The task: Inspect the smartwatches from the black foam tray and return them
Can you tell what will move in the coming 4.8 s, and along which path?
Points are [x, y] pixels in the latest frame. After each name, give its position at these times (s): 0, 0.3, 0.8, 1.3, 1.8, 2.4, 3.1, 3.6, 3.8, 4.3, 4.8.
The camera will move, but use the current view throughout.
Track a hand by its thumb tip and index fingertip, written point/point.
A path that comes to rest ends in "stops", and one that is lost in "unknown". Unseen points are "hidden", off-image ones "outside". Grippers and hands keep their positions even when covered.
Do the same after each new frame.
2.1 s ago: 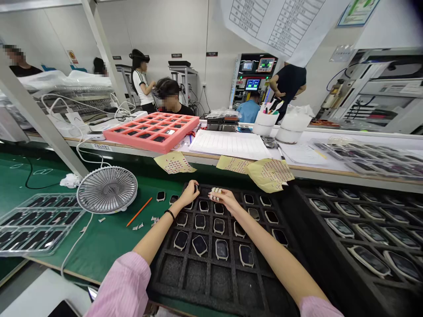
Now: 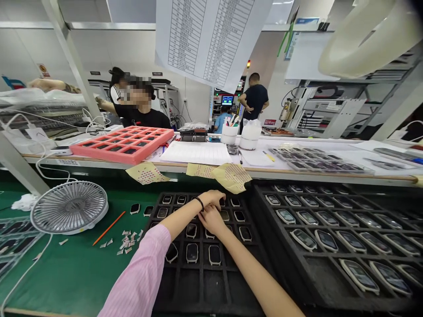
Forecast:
stack of silver smartwatches: hidden [222, 200] [230, 200] [239, 199] [240, 205] [243, 213] [227, 214] [197, 204] [179, 219] [175, 244] [181, 243]
left hand: [219, 211]/[225, 201] [223, 209]/[225, 203] [233, 194]/[233, 191] [243, 202]/[243, 200] [243, 212]/[243, 204] [241, 221]/[245, 215] [224, 222]/[231, 209] [198, 213]/[202, 196] [179, 227]/[185, 208] [165, 256]/[170, 226] [134, 237]/[138, 236]
right hand: [198, 213]/[196, 209] [186, 226]/[184, 221] [189, 223]/[186, 218] [191, 225]/[186, 219] [190, 226]/[184, 217] [190, 229]/[182, 221] [188, 232]/[184, 231] [200, 207]/[192, 203] [184, 213]/[182, 205] [174, 231]/[170, 232] [184, 230]/[175, 231]

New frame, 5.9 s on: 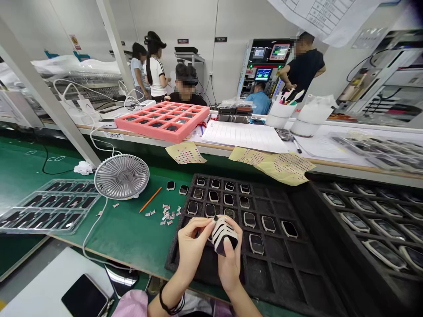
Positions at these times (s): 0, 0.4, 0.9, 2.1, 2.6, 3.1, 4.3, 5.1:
stack of silver smartwatches: [223, 236] [225, 237] [217, 243] [220, 234] [225, 238] [223, 241] [221, 235] [230, 232]
left hand: [214, 224]/[214, 225] [215, 223]/[213, 232] [209, 231]/[215, 232] [208, 228]/[214, 223] [217, 230]/[218, 227] [210, 252]/[222, 236] [211, 230]/[211, 226] [222, 240]/[227, 223]
right hand: [224, 238]/[224, 222] [225, 239]/[222, 224] [220, 238]/[215, 222] [225, 225]/[218, 217] [226, 233]/[222, 222] [225, 237]/[223, 223] [225, 229]/[220, 217] [233, 231]/[231, 218]

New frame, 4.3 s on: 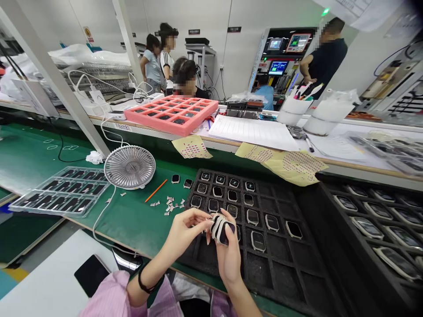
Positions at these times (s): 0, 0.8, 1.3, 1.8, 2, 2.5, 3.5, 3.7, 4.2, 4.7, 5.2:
stack of silver smartwatches: [222, 229] [231, 226] [226, 225] [223, 225] [224, 225] [227, 227] [243, 208] [238, 203] [238, 206] [241, 209] [250, 204]
left hand: [212, 222]/[212, 219] [222, 233]/[228, 217] [171, 206]/[173, 203] [175, 206]/[178, 207] [197, 206]/[198, 206] [220, 219]/[221, 218] [235, 215]/[249, 195] [233, 208]/[243, 201] [244, 214]/[244, 197] [246, 221]/[247, 202] [219, 176]/[216, 179]
right hand: [226, 223]/[222, 211] [234, 226]/[233, 213] [230, 222]/[226, 211] [230, 221]/[225, 211] [229, 222]/[224, 210] [229, 225]/[229, 213] [239, 205]/[244, 187] [232, 202]/[240, 183] [242, 204]/[234, 197] [239, 212]/[235, 204] [246, 200]/[243, 195]

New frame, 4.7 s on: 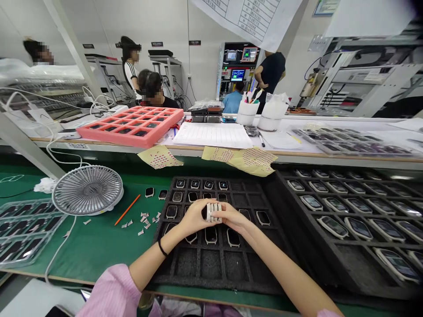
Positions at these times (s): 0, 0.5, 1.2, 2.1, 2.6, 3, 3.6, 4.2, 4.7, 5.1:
stack of silver smartwatches: [213, 212] [221, 205] [222, 205] [223, 206] [222, 206] [223, 207] [223, 206] [226, 203] [247, 191] [257, 187]
left hand: [219, 223]/[218, 204] [189, 184]/[188, 186] [170, 185]/[181, 178] [182, 183]/[195, 179] [181, 184]/[194, 182] [197, 182]/[209, 180] [198, 183]/[212, 180] [212, 183]/[225, 184] [212, 182]/[224, 181] [218, 182]/[230, 175]
right hand: [210, 216]/[208, 209] [217, 202]/[215, 198] [217, 204]/[215, 199] [217, 205]/[216, 199] [217, 206]/[216, 200] [218, 206]/[217, 199] [218, 205]/[217, 199] [221, 203]/[219, 196] [244, 187]/[243, 183] [254, 183]/[255, 180]

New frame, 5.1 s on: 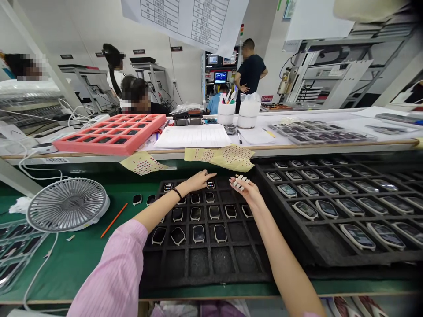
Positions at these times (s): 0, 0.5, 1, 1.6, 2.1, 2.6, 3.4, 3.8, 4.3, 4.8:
stack of silver smartwatches: [239, 183] [239, 186] [231, 187] hidden hidden hidden hidden hidden hidden hidden
stack of silver smartwatches: hidden hidden hidden hidden [209, 195] [205, 190] [179, 192] [180, 198] [165, 198] [180, 207]
left hand: [205, 183]/[216, 175] [234, 184]/[234, 175] [231, 197]/[233, 185] [240, 186]/[241, 179] [209, 200]/[211, 195] [206, 196]/[208, 187] [179, 199]/[183, 192] [182, 205]/[185, 195] [162, 205]/[169, 200] [180, 205]/[185, 199]
right hand: [236, 180]/[237, 177] [235, 183]/[237, 180] [236, 179]/[233, 185] [243, 186]/[239, 181] [242, 180]/[239, 171] [237, 185]/[233, 181] [234, 183]/[236, 179] [229, 187]/[231, 181] [225, 200]/[223, 193] [194, 215]/[186, 204]

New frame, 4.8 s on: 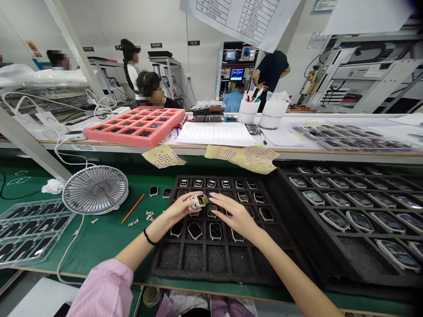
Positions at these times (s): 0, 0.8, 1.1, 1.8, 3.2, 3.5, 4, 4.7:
stack of silver smartwatches: [199, 202] [207, 212] [208, 212] [182, 190] hidden [195, 233] stops
left hand: [200, 200]/[203, 194] [206, 201]/[210, 203] [205, 203]/[212, 203] [179, 195]/[186, 187] [189, 237]/[207, 219] [173, 220]/[178, 213] [161, 215]/[161, 215] [178, 238]/[185, 241]
right hand: [216, 211]/[208, 200] [212, 221]/[210, 202] [211, 218]/[212, 198] [216, 224]/[211, 210] [183, 234]/[187, 212] [193, 225]/[189, 213] [199, 221]/[189, 216] [201, 221]/[186, 216]

